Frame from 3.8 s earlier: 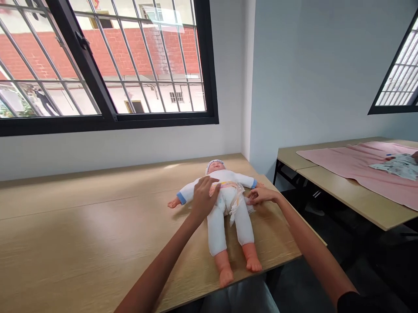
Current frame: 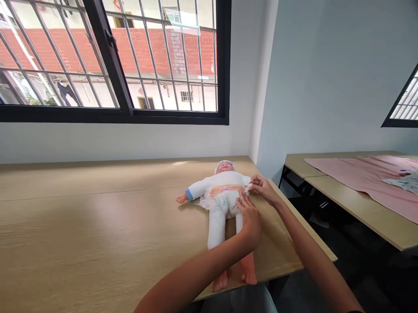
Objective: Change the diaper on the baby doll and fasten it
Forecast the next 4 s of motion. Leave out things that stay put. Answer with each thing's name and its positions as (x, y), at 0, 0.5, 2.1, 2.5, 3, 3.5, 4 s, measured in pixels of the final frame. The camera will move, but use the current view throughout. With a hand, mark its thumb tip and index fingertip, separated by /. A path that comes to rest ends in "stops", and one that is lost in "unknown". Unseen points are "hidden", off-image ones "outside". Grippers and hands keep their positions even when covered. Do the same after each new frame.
white patterned diaper: (227, 199) (225, 199) hidden (228, 198) (231, 194) (235, 196) (239, 197)
right hand: (249, 187)/(252, 183) (233, 188)/(236, 182) (254, 178)/(256, 182) (254, 178)/(256, 182) (204, 212)/(204, 202) (205, 202)/(206, 204) (209, 194)/(211, 194)

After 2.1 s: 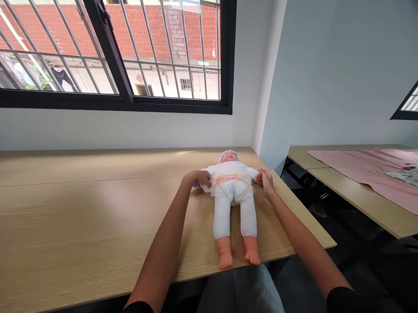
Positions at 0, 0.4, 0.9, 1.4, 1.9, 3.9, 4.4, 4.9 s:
white patterned diaper: hidden (232, 187) (237, 183) (241, 185) (245, 186) (240, 186) stops
right hand: (258, 168)/(260, 173) (257, 169)/(259, 173) (209, 199)/(209, 191) (210, 190)/(210, 192) (214, 183)/(215, 183) unknown

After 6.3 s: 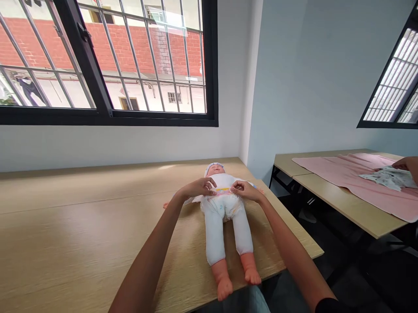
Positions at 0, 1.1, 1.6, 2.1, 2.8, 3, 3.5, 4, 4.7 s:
left hand: (218, 195)/(216, 189) (178, 208)/(176, 205) (188, 201)/(185, 198) unknown
right hand: (231, 190)/(232, 191) (254, 193)/(254, 188) (253, 193)/(249, 186) (255, 196)/(254, 192) (247, 195)/(246, 190) (245, 194)/(245, 188) (247, 192)/(247, 181) stops

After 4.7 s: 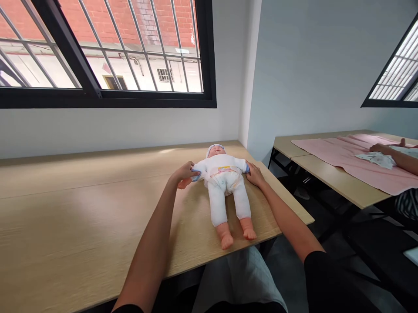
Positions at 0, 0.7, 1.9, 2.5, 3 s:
left hand: (199, 174)/(195, 170) (185, 174)/(184, 174) (182, 177)/(179, 178) (181, 171)/(178, 173) (183, 172)/(180, 173)
right hand: (249, 173)/(245, 161) (251, 166)/(251, 161) (254, 166)/(252, 160) (256, 164)/(255, 160) (251, 165)/(249, 166)

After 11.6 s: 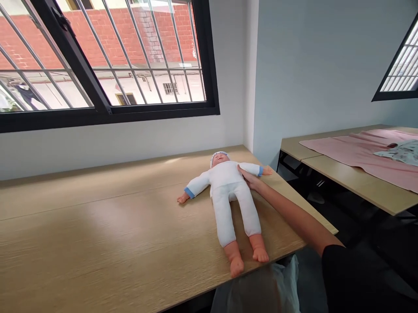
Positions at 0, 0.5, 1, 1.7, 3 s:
white patterned diaper: hidden hidden (248, 294) (258, 273) (263, 280)

